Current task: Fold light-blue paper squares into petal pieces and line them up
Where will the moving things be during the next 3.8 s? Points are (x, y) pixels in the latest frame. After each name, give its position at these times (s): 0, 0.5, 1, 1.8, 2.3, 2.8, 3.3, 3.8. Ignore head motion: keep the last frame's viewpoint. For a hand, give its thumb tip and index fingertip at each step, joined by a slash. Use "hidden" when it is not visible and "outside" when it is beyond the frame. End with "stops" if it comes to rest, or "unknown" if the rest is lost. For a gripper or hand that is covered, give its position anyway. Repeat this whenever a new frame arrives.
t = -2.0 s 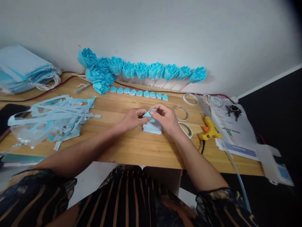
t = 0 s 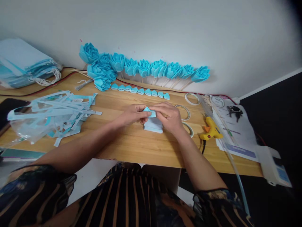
left hand: (154, 114)/(147, 117) (154, 113)/(148, 116) (151, 108)/(147, 112) (151, 109)/(147, 112) (154, 112)/(147, 114) (152, 109)/(147, 113) (153, 108)/(148, 111) (154, 113)/(148, 114)
right hand: (156, 110)/(147, 110) (157, 110)/(147, 110) (156, 108)/(152, 98) (157, 105)/(155, 108) (155, 109)/(156, 111) (154, 108)/(152, 109) (154, 108)/(156, 112) (153, 109)/(155, 113)

